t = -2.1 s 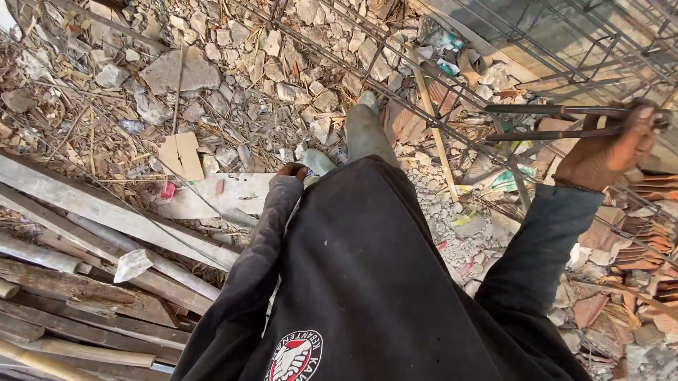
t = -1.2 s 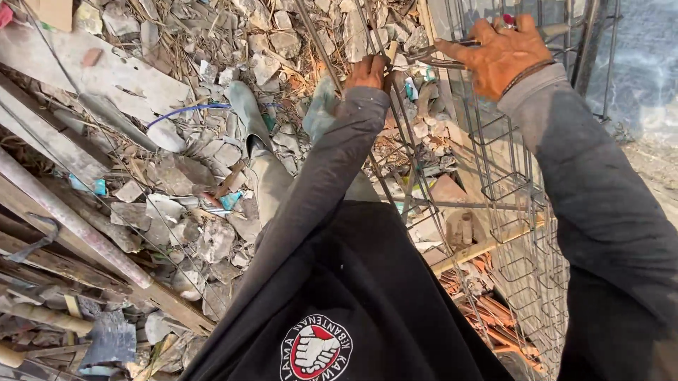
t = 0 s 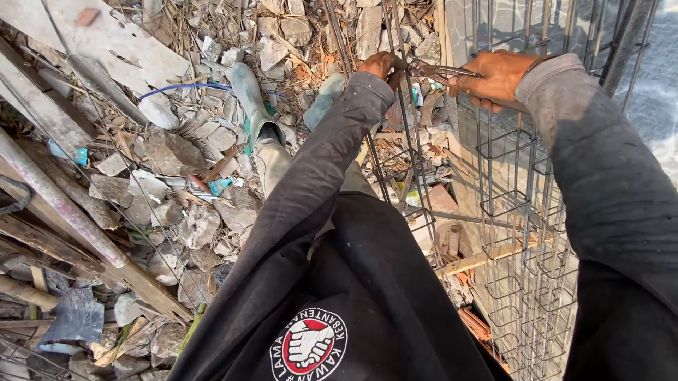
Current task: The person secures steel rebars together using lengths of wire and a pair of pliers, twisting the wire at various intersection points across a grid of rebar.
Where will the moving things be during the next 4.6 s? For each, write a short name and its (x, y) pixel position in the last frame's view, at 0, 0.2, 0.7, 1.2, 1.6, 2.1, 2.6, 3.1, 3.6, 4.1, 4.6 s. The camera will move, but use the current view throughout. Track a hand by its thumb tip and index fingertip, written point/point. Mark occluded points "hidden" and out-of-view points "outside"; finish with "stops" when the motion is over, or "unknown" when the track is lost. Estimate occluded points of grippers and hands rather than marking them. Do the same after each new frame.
long-handled steel pliers: (453, 79) (449, 98) (448, 102) (455, 82) (460, 78) (462, 80) (468, 88) (463, 99) (452, 97) (454, 86) (444, 127)
thin tie wire piece: (406, 66) (407, 63) (404, 74) (390, 66) (380, 63) (380, 62) (391, 65) (402, 65) (406, 61) (392, 64) (408, 92)
left hand: (398, 70)/(400, 66) (398, 71)/(399, 65) (426, 72)/(442, 82) (412, 53)/(432, 59) (414, 45)/(428, 58) (415, 51)/(435, 56) (421, 57)/(446, 51) (429, 57)/(443, 67) (421, 66)/(437, 71) (425, 63)/(442, 64) (434, 73)/(443, 92)
right hand: (452, 86)/(462, 96) (443, 95)/(448, 116) (439, 128)/(448, 117) (464, 90)/(478, 92) (460, 104)/(481, 67) (468, 110)/(482, 78) (479, 91)/(495, 87) (487, 100)/(495, 105) (483, 130)/(488, 99) (480, 114)/(501, 100) (442, 167)/(462, 158)

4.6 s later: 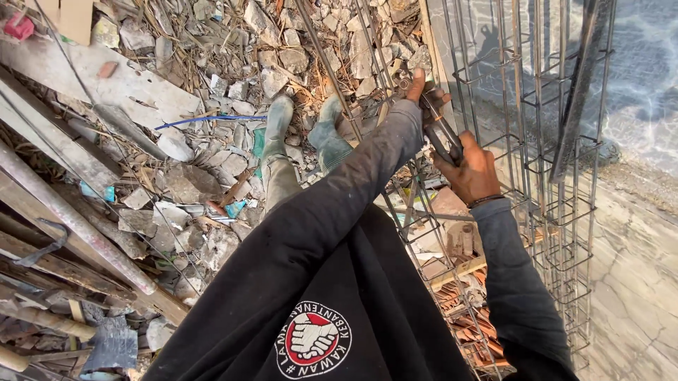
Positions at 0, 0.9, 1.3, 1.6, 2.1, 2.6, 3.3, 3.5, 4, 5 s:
long-handled steel pliers: (436, 127) (453, 243) (423, 210) (360, 175) stops
thin tie wire piece: hidden hidden hidden hidden hidden hidden (239, 81) (238, 92) (277, 141) (312, 153)
left hand: (418, 76)/(430, 93) (286, 150)/(280, 153) (276, 149)/(271, 155) (265, 159)/(255, 156) (264, 126)/(244, 104) (254, 115)/(233, 97) (232, 84)/(229, 78) (231, 68)/(242, 59) (276, 129)/(285, 116) (278, 133)/(279, 126)
right hand: (433, 159)/(451, 149) (491, 264)/(494, 252) (455, 233)/(465, 231) (318, 187)/(319, 176) (323, 38)/(330, 31) (335, 22)/(345, 5) (248, 72)/(248, 67) (244, 102)/(242, 95) (284, 160)/(278, 154) (320, 190)/(330, 184)

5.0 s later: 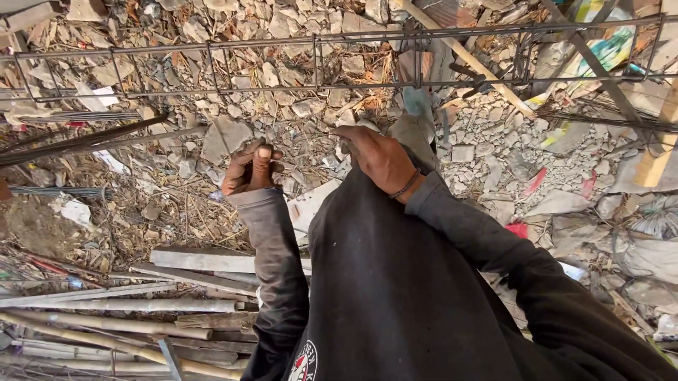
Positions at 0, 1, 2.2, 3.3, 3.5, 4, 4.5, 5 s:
thin tie wire piece: (297, 132) (277, 155) (366, 107) (359, 112) (358, 114) (351, 111) (358, 113) (356, 122)
left hand: (260, 154)/(260, 149) (214, 123)/(227, 124) (355, 147)/(359, 143) (365, 128)/(363, 122) (364, 127)/(363, 121) (358, 116)/(357, 116) (361, 116)/(357, 117) (356, 128)/(349, 129)
right hand: (348, 147)/(339, 132) (326, 200)/(321, 217) (370, 107)/(368, 98) (349, 100)/(351, 93) (348, 97)/(351, 93) (347, 103)/(349, 98) (363, 120)/(369, 115) (369, 113)/(364, 109)

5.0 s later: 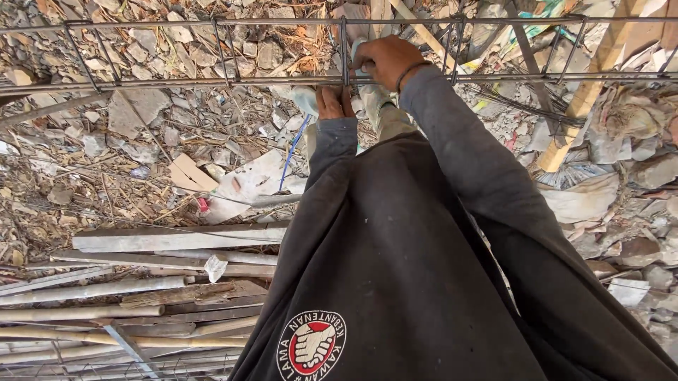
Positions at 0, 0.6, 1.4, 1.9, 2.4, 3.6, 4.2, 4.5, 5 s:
long-handled steel pliers: (418, 44) (418, 44) (418, 44) (418, 44) (437, 51) (402, 91) (399, 86) (380, 98) (397, 104)
thin tie wire piece: (347, 81) (352, 75) (365, 75) (380, 61) (377, 56) (398, 50) (405, 47) (394, 39) (396, 40)
left hand: (346, 88)/(339, 90) (350, 87)/(343, 86) (361, 92)/(363, 83) (364, 62)/(375, 60) (374, 54)/(385, 60) (391, 63)/(391, 56) (404, 84)/(399, 55) (373, 58)/(370, 66) (405, 60)/(407, 57)
right hand: (365, 70)/(358, 66) (366, 71)/(362, 66) (370, 89)/(373, 76) (389, 75)/(379, 88) (450, 59)/(466, 46) (409, 121)/(413, 82) (389, 93)/(383, 76) (406, 92)/(382, 110) (407, 129)/(428, 93)

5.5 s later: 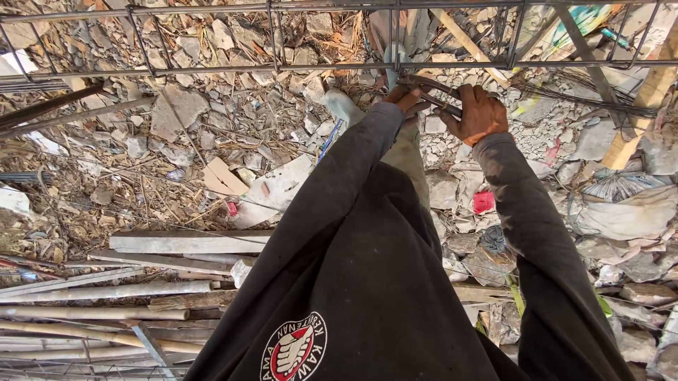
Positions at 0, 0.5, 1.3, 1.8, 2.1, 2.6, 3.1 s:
long-handled steel pliers: (436, 95) (413, 130) (398, 138) (391, 123) (391, 114) (496, 154) (339, 66)
thin tie wire piece: (397, 71) (391, 71) (384, 80) (384, 65) (394, 74) (416, 69) hidden
left hand: (418, 92)/(417, 86) (409, 92)/(410, 93) (419, 89)/(421, 110) (411, 105)/(412, 118) (414, 98)/(420, 109) (495, 186)/(526, 114) (236, 211)/(239, 215)
right hand: (441, 114)/(462, 94) (401, 148)/(412, 134) (410, 146)/(394, 163) (412, 146)/(395, 161) (418, 150)/(399, 153) (474, 128)/(456, 111) (332, 84)/(328, 76)

